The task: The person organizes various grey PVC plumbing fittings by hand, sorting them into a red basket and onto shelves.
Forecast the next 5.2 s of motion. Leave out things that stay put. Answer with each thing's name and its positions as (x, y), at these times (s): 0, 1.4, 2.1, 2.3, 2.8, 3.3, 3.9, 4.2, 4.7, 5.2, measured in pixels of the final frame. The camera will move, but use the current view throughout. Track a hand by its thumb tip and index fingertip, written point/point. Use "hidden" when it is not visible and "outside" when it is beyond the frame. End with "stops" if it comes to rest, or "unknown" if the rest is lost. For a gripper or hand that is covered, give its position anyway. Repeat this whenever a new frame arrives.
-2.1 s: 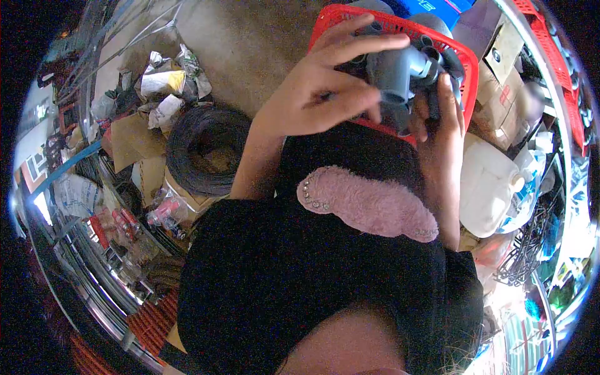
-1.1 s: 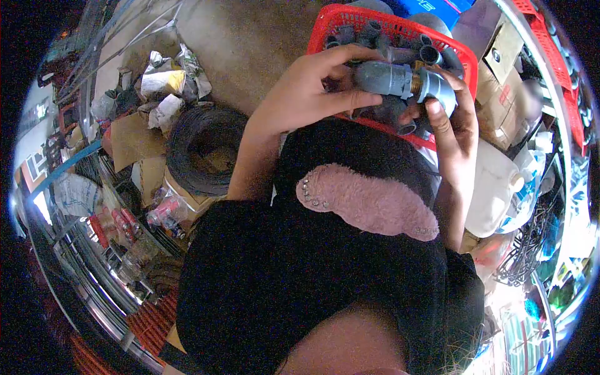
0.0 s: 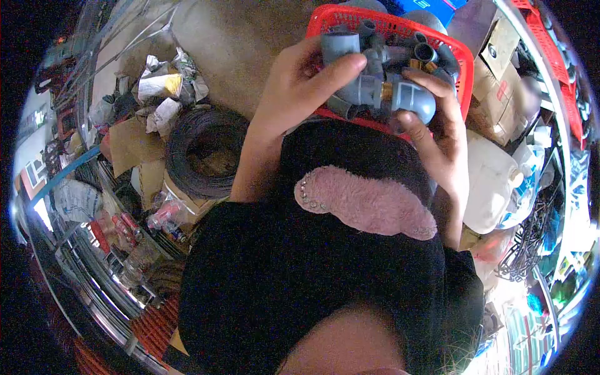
grey PVC elbow with brass male thread: (349, 77) (392, 83) hidden hidden hidden hidden hidden hidden hidden hidden
grey PVC elbow with female thread: (413, 100) (449, 85) hidden hidden hidden hidden hidden hidden hidden hidden
small grey PVC elbow with brass tip: hidden hidden (335, 92) (324, 50) (330, 47) hidden hidden hidden hidden hidden
grey PVC elbow with brass socket: hidden hidden hidden hidden hidden (464, 108) (463, 109) (448, 107) (423, 105) (400, 106)
left hand: (361, 58)/(360, 54) (374, 77)/(367, 65) (334, 111)/(333, 77) (328, 71)/(315, 42) (342, 67)/(339, 42) (324, 84)/(324, 66) (358, 110)/(357, 90) (356, 107)/(356, 86) (348, 97)/(350, 79) (338, 100)/(347, 83)
right hand: (399, 115)/(407, 81) (448, 102)/(458, 69) (409, 88)/(414, 61) (406, 106)/(415, 84) (407, 123)/(420, 104) (494, 103)/(482, 94) (495, 108)/(481, 97) (484, 106)/(472, 92) (430, 112)/(444, 91) (405, 119)/(422, 92)

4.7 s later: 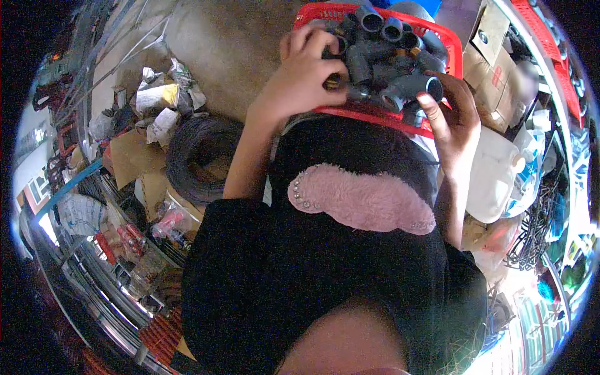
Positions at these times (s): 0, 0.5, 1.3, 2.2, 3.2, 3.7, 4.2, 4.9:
grey PVC elbow with brass socket: (411, 90) (388, 93) (405, 113) (423, 91) (414, 105) (422, 97) (411, 111) (400, 106)
grey PVC elbow with brass male thread: hidden hidden hidden (333, 37) (379, 86) (368, 81) (380, 92) (349, 72)
left hand: (338, 91)/(337, 72) (328, 95)/(335, 77) (328, 35)/(333, 23) (337, 53)/(323, 20) (361, 99)/(383, 75) (367, 99)/(372, 58) (364, 103)/(388, 93) (366, 83)/(355, 65)
right hand: (417, 96)/(431, 74) (394, 105)/(408, 77) (409, 112)/(404, 87) (435, 90)/(428, 70) (414, 87)/(397, 73) (388, 103)/(408, 70) (405, 88)/(389, 78) (366, 119)/(382, 79)

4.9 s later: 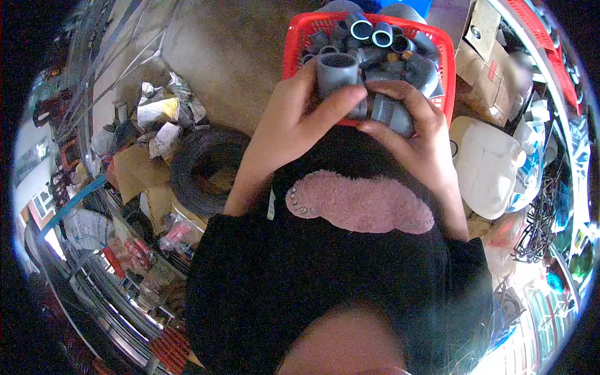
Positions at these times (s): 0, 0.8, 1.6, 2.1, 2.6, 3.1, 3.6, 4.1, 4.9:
grey PVC elbow with brass socket: (394, 114) (407, 119) (408, 89) (413, 88) (402, 104) (406, 101) (420, 97) (396, 108) (407, 105)
grey PVC elbow with brass male thread: (341, 84) (361, 117) (342, 80) (353, 98) (346, 96) (346, 76) (356, 97) (335, 82) (353, 92)
left hand: (358, 94)/(347, 76) (347, 138)/(383, 118) (354, 98)/(347, 58) (355, 113)/(357, 71) (354, 112)/(359, 72) (328, 72)/(333, 80) (325, 90)/(351, 57) (306, 66)/(310, 60) (346, 111)/(358, 64)
right hand: (361, 129)/(374, 89) (400, 79)/(380, 88) (474, 84)/(422, 45) (417, 78)/(432, 49) (375, 122)/(391, 73) (379, 114)/(397, 75) (394, 108)/(412, 70) (364, 127)/(389, 76) (391, 109)/(397, 78)

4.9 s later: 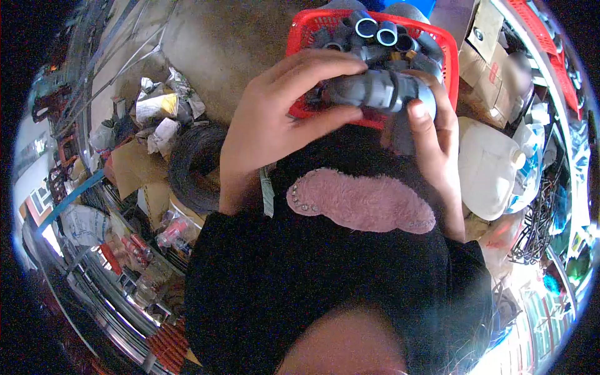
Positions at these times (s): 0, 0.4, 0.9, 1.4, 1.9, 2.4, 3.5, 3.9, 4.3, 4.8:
grey PVC elbow with brass socket: (412, 105) (421, 108) (427, 98) (406, 115) (426, 93) (415, 105) (400, 94) (421, 91) (476, 81) (500, 1)
grey PVC elbow with brass male thread: (360, 90) (357, 75) (372, 91) (351, 79) (377, 80) (366, 90) (358, 75) (372, 79) (452, 65) outside
left hand: (352, 109)/(366, 62) (326, 86)/(327, 64) (361, 134)/(368, 66) (331, 73)/(349, 25) (349, 151)/(377, 107) (372, 107)/(368, 65) (367, 67)/(371, 69) (362, 60)/(375, 46) (329, 53)/(323, 30) (373, 43)/(380, 15)
right hand: (397, 109)/(403, 78) (387, 127)/(415, 76) (415, 102)/(420, 70) (397, 113)/(386, 88) (411, 94)/(418, 68) (398, 109)/(406, 83) (377, 99)/(390, 74) (423, 79)/(411, 65) (477, 86)/(481, 71) outside

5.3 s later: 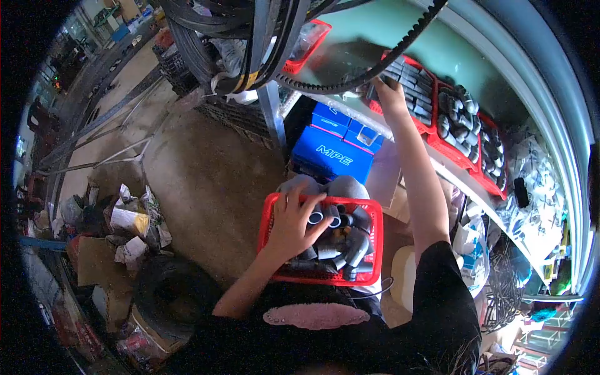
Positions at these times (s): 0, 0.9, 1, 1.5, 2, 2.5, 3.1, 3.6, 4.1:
grey PVC elbow with brass socket: (379, 90) (345, 73) (344, 73) (341, 68) stops
grey PVC elbow with brass male thread: (367, 91) (329, 68) stops
dirty grey rag: (341, 90) (320, 84) (319, 84) (409, 145) (467, 180) (469, 178) hidden hidden hidden
curved grey PVC bend with brass thread: hidden hidden hidden hidden hidden hidden hidden (294, 216) (282, 222)
left hand: (326, 216)/(322, 196) (321, 96)/(316, 91) (319, 94)/(314, 90) (327, 153)/(335, 139) (285, 188)/(289, 182) (290, 223)/(291, 213) (310, 220)/(308, 200) (289, 225)/(282, 217) (267, 225)/(263, 218)
right hand: (370, 71)/(367, 77) (340, 60)/(354, 67) (338, 58)/(351, 63) (410, 147)/(410, 144) (464, 184)/(472, 181) (468, 170)/(471, 178) (350, 238)/(360, 220) (352, 247)/(356, 231) (347, 248)/(352, 231)

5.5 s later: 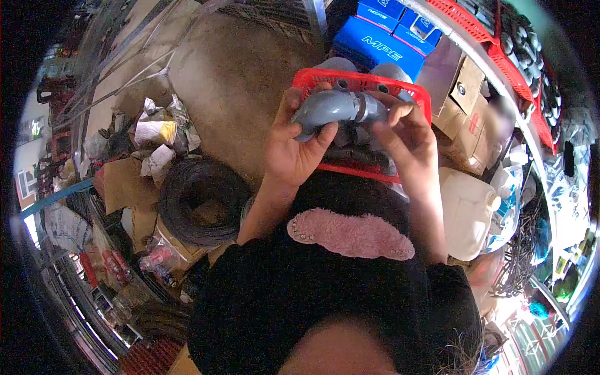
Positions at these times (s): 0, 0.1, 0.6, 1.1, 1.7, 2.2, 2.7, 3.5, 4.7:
curved grey PVC bend with brass thread: (324, 108) (331, 112) (335, 123) (341, 136) (328, 131) (346, 138) (356, 119) (355, 121) (347, 147)
grey PVC elbow with female thread: (374, 111) (379, 115) (389, 130) (391, 138) (365, 169) (376, 162) (390, 156) (399, 139) (390, 154)
left hand: (288, 125)/(290, 101) (299, 126)/(313, 95) (321, 117)/(338, 114) (351, 153)/(349, 114) (348, 141)/(342, 81) (354, 205)/(372, 171) (332, 128)/(330, 82) (323, 138)/(337, 126) (340, 166)/(355, 123)
right hand: (374, 129)/(389, 122) (376, 131)/(393, 114) (378, 147)/(389, 122) (380, 152)/(388, 120) (358, 163)/(347, 139) (372, 149)/(360, 127) (392, 152)/(383, 122) (392, 149)/(401, 118) (378, 163)/(387, 131)

